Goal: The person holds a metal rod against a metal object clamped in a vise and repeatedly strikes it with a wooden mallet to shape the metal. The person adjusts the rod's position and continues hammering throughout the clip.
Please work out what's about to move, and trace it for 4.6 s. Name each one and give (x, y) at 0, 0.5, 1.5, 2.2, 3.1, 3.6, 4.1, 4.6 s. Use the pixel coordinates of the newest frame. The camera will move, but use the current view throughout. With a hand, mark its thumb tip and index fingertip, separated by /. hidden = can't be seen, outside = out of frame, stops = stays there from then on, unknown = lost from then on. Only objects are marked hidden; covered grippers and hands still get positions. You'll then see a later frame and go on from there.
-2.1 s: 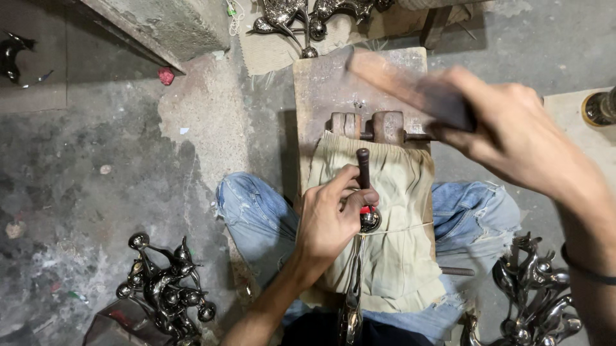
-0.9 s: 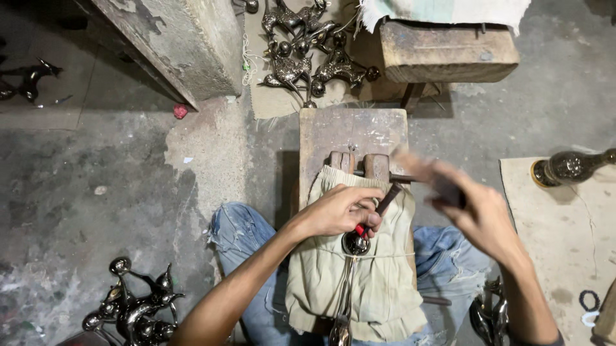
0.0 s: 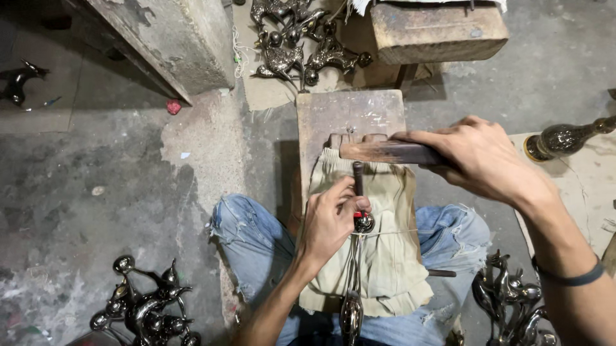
wooden mallet stick: (399, 153) (403, 109) (470, 112) (402, 115) (365, 105) (383, 156) (407, 122) (382, 156)
metal rod chisel with red band: (359, 189) (348, 187) (374, 184) (356, 189) (340, 196) (350, 194) (355, 196) (350, 197)
left hand: (358, 193)/(360, 191) (361, 192)/(355, 192) (374, 194)/(380, 187) (360, 196)/(362, 195) (350, 200)/(347, 200) (357, 202)/(355, 203) (357, 206)/(362, 200) (354, 206)/(356, 204)
right hand: (428, 154)/(406, 126) (420, 133)/(408, 93) (447, 161)/(460, 121) (430, 144)/(401, 114) (381, 140)/(366, 100) (417, 151)/(374, 125) (426, 152)/(411, 116) (419, 156)/(372, 127)

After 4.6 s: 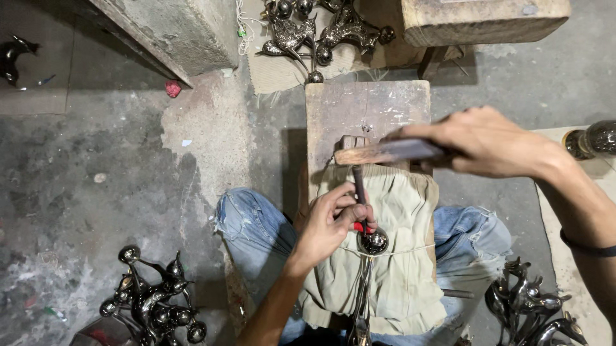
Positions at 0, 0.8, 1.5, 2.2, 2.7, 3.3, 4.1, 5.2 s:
wooden mallet stick: (399, 152) (373, 118) outside (479, 279) (505, 275) (545, 271) (463, 236) (466, 253)
metal rod chisel with red band: (361, 196) (343, 205) (295, 224) (342, 291) (316, 261) (365, 208) (388, 218) (388, 219)
dark metal deer figurine on a ball: (361, 314) (361, 314) (353, 304) (390, 306) (388, 320) stops
left hand: (365, 206)/(367, 204) (352, 209)/(351, 211) (302, 228)/(300, 220) (346, 302)/(353, 278) (326, 270)/(327, 259) (367, 213)/(377, 208) (387, 221)/(394, 213) (383, 224)/(398, 215)
right hand: (441, 154)/(390, 119) (403, 143)/(374, 103) outside/(368, 318) (442, 290)/(456, 270) (468, 275)/(484, 264) (503, 258)/(528, 252) (486, 235)/(480, 212) (483, 268)/(478, 226)

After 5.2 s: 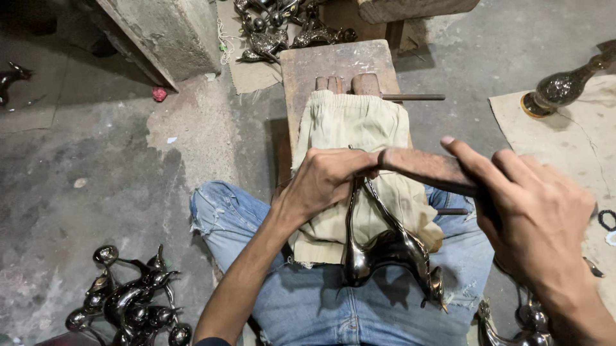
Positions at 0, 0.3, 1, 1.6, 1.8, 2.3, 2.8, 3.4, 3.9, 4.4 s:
wooden mallet stick: (450, 175) (459, 169) (467, 156) (441, 168) (473, 155) (463, 155) (450, 170) (451, 174) (444, 191) (559, 233)
metal rod chisel with red band: (372, 167) (365, 163) (369, 172) (369, 170) (373, 167) (351, 162) (350, 168) (349, 175) (359, 181) (350, 132)
left hand: (368, 176)/(380, 159) (352, 172)/(370, 156) (355, 173)/(367, 158) (357, 171)/(375, 158) (355, 173)/(374, 161) (355, 167)/(361, 158) (354, 177)/(354, 174) (349, 175)/(357, 160) (352, 181)/(362, 170) (361, 145)/(357, 134)
right hand: (471, 191)/(454, 139) (479, 198)/(460, 138) (462, 166)/(452, 121) (456, 162)/(471, 131) (476, 164)/(494, 106) (472, 184)/(468, 125) (445, 156)/(415, 129) (461, 169)/(440, 113) (438, 180)/(415, 146) (537, 205)/(570, 200)

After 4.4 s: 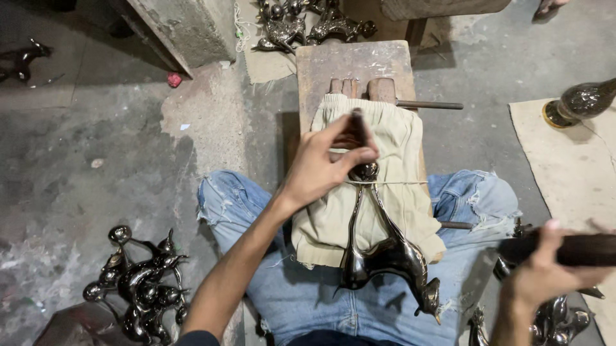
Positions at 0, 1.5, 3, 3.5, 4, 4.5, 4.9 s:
wooden mallet stick: (563, 250) (528, 121) (456, 162) (469, 170) (470, 179) (463, 206) (541, 237)
metal rod chisel with red band: (361, 135) (397, 158) (386, 162) (398, 166) (402, 171) (388, 168) (382, 153)
left hand: (371, 149)/(368, 137) (373, 170)/(396, 153) (365, 171)/(386, 151) (371, 177)/(396, 163) (370, 181)/(404, 165) (373, 168)/(403, 162) (377, 162)/(388, 147)
right hand: (544, 220)/(579, 218) (475, 162)/(505, 123) (491, 185)/(498, 137) (483, 198)/(493, 150) (474, 208)/(497, 166) (468, 227)/(479, 193) (497, 226)/(519, 218)

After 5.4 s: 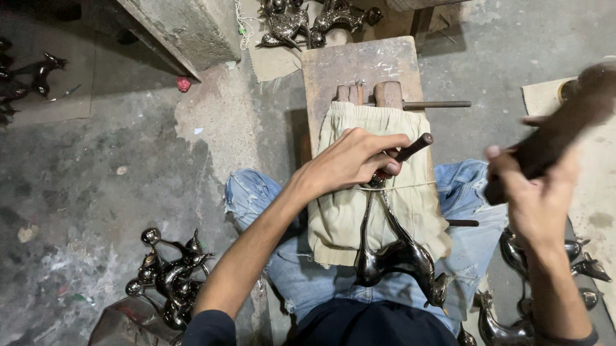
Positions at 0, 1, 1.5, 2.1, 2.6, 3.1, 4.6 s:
wooden mallet stick: (551, 136) (447, 124) (447, 138) (462, 110) (481, 148) (477, 164) (572, 121)
metal rod chisel with red band: (402, 157) (362, 165) (363, 168) (367, 168) (376, 166) (378, 170) (383, 155)
left hand: (388, 164)/(408, 147) (362, 167)/(370, 165) (362, 174)/(368, 170) (363, 169)/(369, 166) (363, 169)/(375, 157) (364, 177)/(378, 170) (367, 161)/(382, 143)
right hand: (485, 156)/(517, 121) (472, 127)/(440, 92) (481, 144)/(430, 105) (466, 139)/(446, 85) (474, 147)/(459, 124) (478, 179)/(454, 132) (512, 119)/(554, 87)

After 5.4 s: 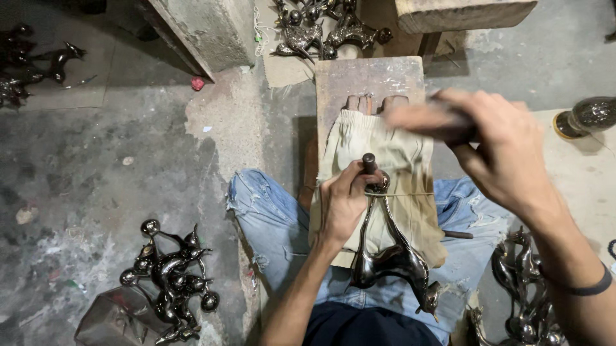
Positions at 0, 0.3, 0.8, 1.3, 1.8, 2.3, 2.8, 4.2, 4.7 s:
wooden mallet stick: (443, 123) (436, 123) (378, 119) (436, 138) (528, 198) (418, 134) (447, 110) (480, 82) (444, 109)
metal rod chisel with red band: (371, 169) (359, 166) (343, 172) (340, 184) (365, 164) (369, 166) (384, 159) (376, 166) (362, 160)
left hand: (363, 170)/(373, 169) (354, 175)/(362, 172) (346, 181)/(350, 176) (353, 189)/(349, 183) (379, 173)/(368, 164) (371, 175)/(368, 165) (379, 168)/(384, 151) (370, 175)/(374, 166) (369, 167)/(367, 164)
right hand: (460, 136)/(444, 97) (443, 128)/(413, 107) (398, 124)/(339, 99) (446, 140)/(418, 114) (498, 195)/(515, 191) (433, 135)/(415, 111) (459, 133)/(446, 85) (468, 115)/(483, 56) (465, 120)/(449, 83)

